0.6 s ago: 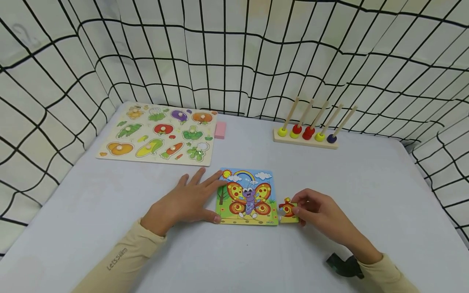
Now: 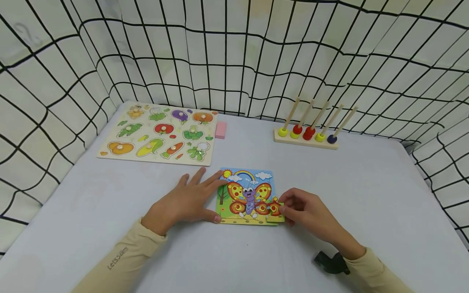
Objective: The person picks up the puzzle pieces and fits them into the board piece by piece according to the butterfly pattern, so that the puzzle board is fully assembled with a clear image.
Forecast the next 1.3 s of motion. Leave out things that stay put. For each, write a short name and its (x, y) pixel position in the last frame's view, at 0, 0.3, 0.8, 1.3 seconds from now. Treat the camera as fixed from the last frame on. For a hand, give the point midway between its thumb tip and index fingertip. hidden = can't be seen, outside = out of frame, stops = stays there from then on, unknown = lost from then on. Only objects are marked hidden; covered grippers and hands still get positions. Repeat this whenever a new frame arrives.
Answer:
butterfly wing puzzle piece: (275, 211) (268, 210) (264, 209) (263, 209)
right hand: (269, 206) (264, 206) (259, 205) (257, 206)

